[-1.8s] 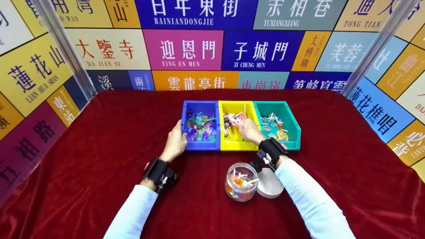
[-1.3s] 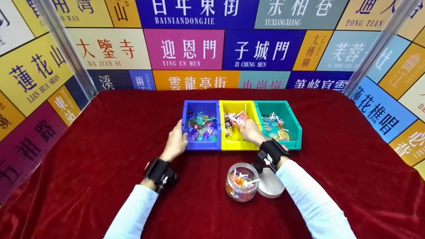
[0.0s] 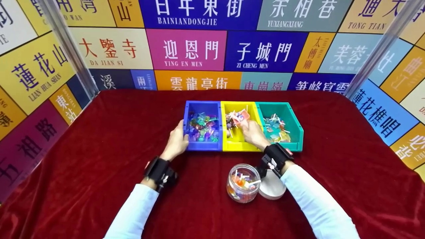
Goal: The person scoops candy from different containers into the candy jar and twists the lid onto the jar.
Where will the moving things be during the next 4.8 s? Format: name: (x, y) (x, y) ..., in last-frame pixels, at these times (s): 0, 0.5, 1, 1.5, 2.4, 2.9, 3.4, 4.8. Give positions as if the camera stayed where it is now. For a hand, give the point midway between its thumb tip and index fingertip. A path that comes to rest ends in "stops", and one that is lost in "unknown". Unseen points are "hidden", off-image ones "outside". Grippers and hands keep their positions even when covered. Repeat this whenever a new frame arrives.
pink plastic scoop: (242, 118) (243, 116) (245, 115) (251, 116) (262, 160) (262, 168) (260, 171) (259, 163)
swirl-wrapped lollipop: hidden (240, 116) (241, 114) (245, 114) (253, 160) (253, 169) (252, 171) (236, 171)
left hand: (190, 124) (190, 124) (190, 124) (196, 120) (238, 162) (244, 174) (244, 174) (241, 166)
right hand: (246, 123) (248, 122) (254, 122) (264, 124) (281, 162) (283, 172) (281, 175) (279, 164)

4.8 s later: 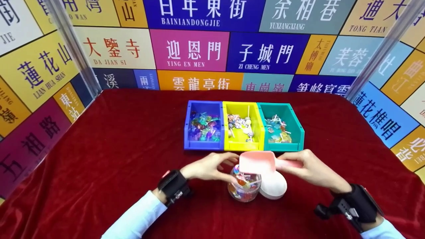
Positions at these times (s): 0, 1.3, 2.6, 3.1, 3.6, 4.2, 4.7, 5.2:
pink plastic scoop: (260, 163) (218, 131) (207, 133) (206, 130) (208, 132) (205, 131) (202, 128) (203, 126)
left hand: (242, 166) (191, 123) stops
right hand: (280, 164) (234, 129) (220, 124) (218, 125) (220, 123) (217, 124) (211, 123) (214, 125)

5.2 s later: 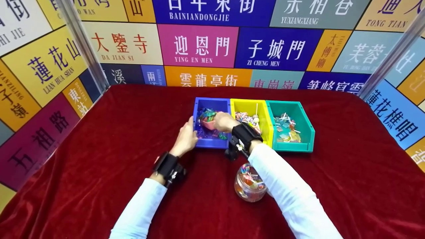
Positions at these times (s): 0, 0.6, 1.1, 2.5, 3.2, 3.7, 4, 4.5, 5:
pink plastic scoop: (209, 123) (209, 121) (210, 119) (214, 113) (220, 109) (232, 107) (241, 111) (254, 126) (263, 143)
scoopful of colorful translucent candies: (209, 116) (207, 117) (208, 115) (209, 111) (215, 106) (235, 109) (246, 115) (257, 129) (265, 146)
left hand: (199, 121) (198, 120) (198, 121) (198, 120) (199, 119) (202, 115) (207, 116) (231, 132) (245, 151)
right hand: (220, 122) (221, 124) (220, 121) (224, 120) (234, 114) (247, 112) (258, 117) (273, 132) (283, 147)

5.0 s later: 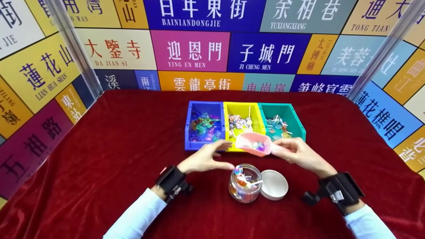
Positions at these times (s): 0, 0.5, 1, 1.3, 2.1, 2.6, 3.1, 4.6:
pink plastic scoop: (255, 144) (261, 160) (266, 167) (266, 166) (271, 163) (266, 160) (258, 147) (209, 132)
scoopful of colorful translucent candies: (258, 147) (263, 162) (267, 168) (266, 170) (249, 177) stops
left hand: (237, 152) (246, 167) (248, 174) (248, 175) (248, 175) (248, 175) (246, 174) (193, 126)
right hand: (274, 147) (281, 160) (287, 165) (286, 164) (290, 165) (287, 158) (278, 147) (223, 131)

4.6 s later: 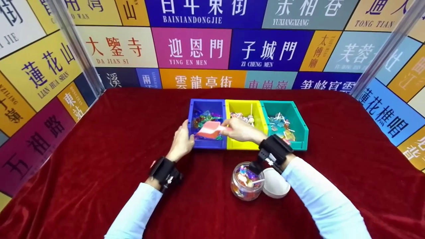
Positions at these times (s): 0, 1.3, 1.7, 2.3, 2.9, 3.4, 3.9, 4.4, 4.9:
white round jar lid: (276, 183) (276, 183) (276, 183) (276, 183) (274, 183) (278, 174) (256, 173) (248, 175) (246, 175)
left hand: (194, 124) (197, 123) (210, 124) (245, 159) (251, 176) stops
right hand: (225, 129) (226, 129) (240, 130) (268, 164) (275, 181) (279, 170) (257, 170) (247, 173) (246, 173)

